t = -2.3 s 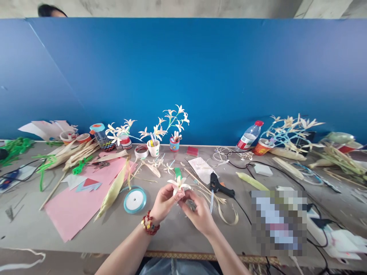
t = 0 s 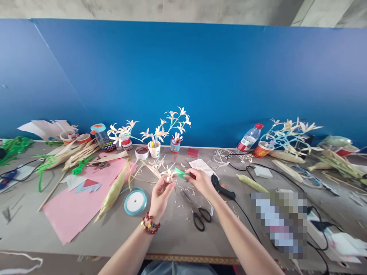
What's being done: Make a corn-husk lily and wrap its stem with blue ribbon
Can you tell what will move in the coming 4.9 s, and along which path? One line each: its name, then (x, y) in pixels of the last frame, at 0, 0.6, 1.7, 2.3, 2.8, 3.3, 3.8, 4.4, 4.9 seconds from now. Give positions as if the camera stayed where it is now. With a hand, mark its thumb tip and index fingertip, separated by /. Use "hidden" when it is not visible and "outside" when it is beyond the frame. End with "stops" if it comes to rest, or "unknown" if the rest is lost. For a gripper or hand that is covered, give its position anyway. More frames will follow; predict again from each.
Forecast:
corn-husk lily: (169, 175) (177, 179) (167, 174) (174, 177) (179, 181) (182, 181) (187, 183) (187, 187) (193, 188)
green lighter: (181, 174) (184, 185) (188, 177) (181, 168) stops
blue ribbon spool: (135, 202) (135, 202) (135, 202) (135, 202) (135, 202) (135, 202) (135, 202) (139, 200) (164, 222)
left hand: (174, 183)/(172, 185) (178, 189)/(177, 190) (171, 181)/(170, 184) (178, 185)/(176, 188) (181, 189)/(180, 190) (182, 190)/(181, 190) (185, 192)/(185, 191) (141, 206)/(140, 196) (156, 236)/(169, 213)
right hand: (186, 175)/(186, 178) (183, 187)/(183, 187) (191, 182)/(188, 185) (183, 188)/(181, 187) (181, 188)/(181, 188) (182, 188)/(182, 191) (186, 188)/(186, 192) (188, 193)/(188, 195) (193, 196)/(194, 198)

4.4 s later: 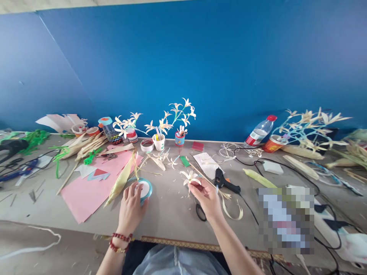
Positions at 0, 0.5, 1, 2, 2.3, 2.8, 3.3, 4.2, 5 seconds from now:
corn-husk lily: (190, 179) (196, 181) (187, 184) (185, 178) (184, 177) (184, 177) (184, 177) (184, 173) (187, 180)
blue ribbon spool: (143, 189) (167, 211) (149, 209) stops
black hot glue gun: (223, 181) (223, 181) (223, 181) (221, 180) (221, 179) (220, 178) (238, 161) (211, 198) (210, 195)
left hand: (145, 196)/(144, 186) (159, 223)/(171, 203) (179, 198)/(181, 197) (184, 187)/(184, 191) (183, 186)/(182, 190) (182, 186)/(182, 190) (183, 186)/(183, 190) (185, 184)/(184, 184) (189, 189)/(188, 193)
right hand: (190, 185)/(190, 187) (195, 187)/(196, 190) (187, 190)/(189, 192) (230, 186)/(225, 178) (229, 187)/(224, 180) (229, 185)/(224, 179) (238, 168)/(236, 164) (206, 203)/(204, 201) (203, 199)/(203, 199)

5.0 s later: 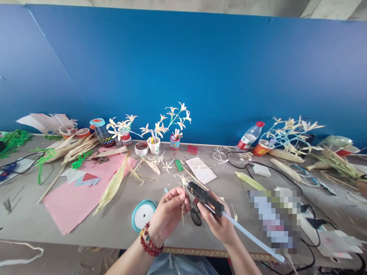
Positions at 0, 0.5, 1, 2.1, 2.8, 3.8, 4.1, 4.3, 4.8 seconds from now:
corn-husk lily: (183, 184) (185, 186) (185, 187) (184, 187) (184, 186) (123, 178) (136, 181) (145, 185) (169, 189)
black hot glue gun: (206, 199) (205, 205) (208, 209) (208, 210) (207, 209) (209, 182) (215, 189) stops
left hand: (185, 194)/(184, 197) (186, 201)/(185, 202) (185, 203)/(185, 203) (183, 203)/(182, 203) (183, 203)/(183, 203) (127, 189)/(126, 190) (137, 193)/(137, 194) (148, 195)/(148, 197) (170, 201)/(169, 203)
right hand: (199, 203)/(198, 203) (202, 206)/(199, 201) (205, 210)/(202, 205) (204, 211)/(201, 203) (205, 212)/(201, 206) (204, 191)/(202, 190) (160, 194)/(161, 194) (167, 193)/(163, 191) (179, 204)/(174, 201)

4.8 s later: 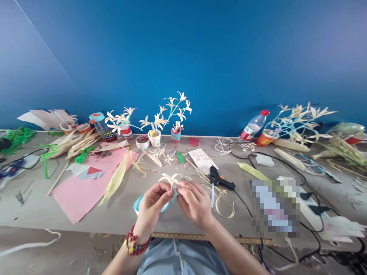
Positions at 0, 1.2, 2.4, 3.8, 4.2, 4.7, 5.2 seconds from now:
corn-husk lily: (171, 180) (172, 184) (173, 186) (175, 182) (174, 182) (179, 179) (177, 178)
left hand: (172, 191)/(171, 193) (172, 198)/(173, 199) (174, 200)/(176, 199) (175, 195)/(176, 196) (176, 195)/(177, 196) (175, 185)/(177, 184) (177, 185)/(178, 186)
right hand: (181, 194)/(176, 192) (175, 194)/(180, 197) (173, 190)/(179, 195) (178, 189)/(178, 196) (178, 190)/(178, 195) (181, 185)/(182, 190) (180, 185)/(181, 188)

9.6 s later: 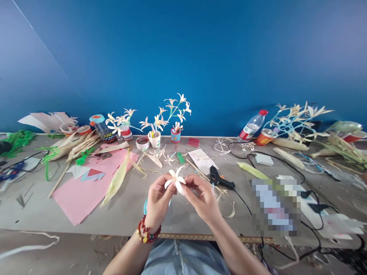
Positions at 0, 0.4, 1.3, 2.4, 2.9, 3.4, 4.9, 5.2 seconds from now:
corn-husk lily: (175, 180) (175, 180) (176, 177) (174, 178) (174, 179) (180, 180) (182, 171) (181, 172)
left hand: (176, 181)/(175, 186) (175, 181)/(175, 186) (177, 180)/(176, 182) (178, 182)/(173, 183) (176, 182)/(175, 183) (181, 182)/(181, 185) (182, 176)/(182, 176) (182, 178)/(184, 178)
right hand: (181, 185)/(182, 188) (182, 185)/(181, 188) (181, 182)/(183, 187) (183, 185)/(183, 190) (184, 182)/(183, 184) (183, 182)/(185, 181) (183, 174)/(189, 176) (182, 175)/(187, 177)

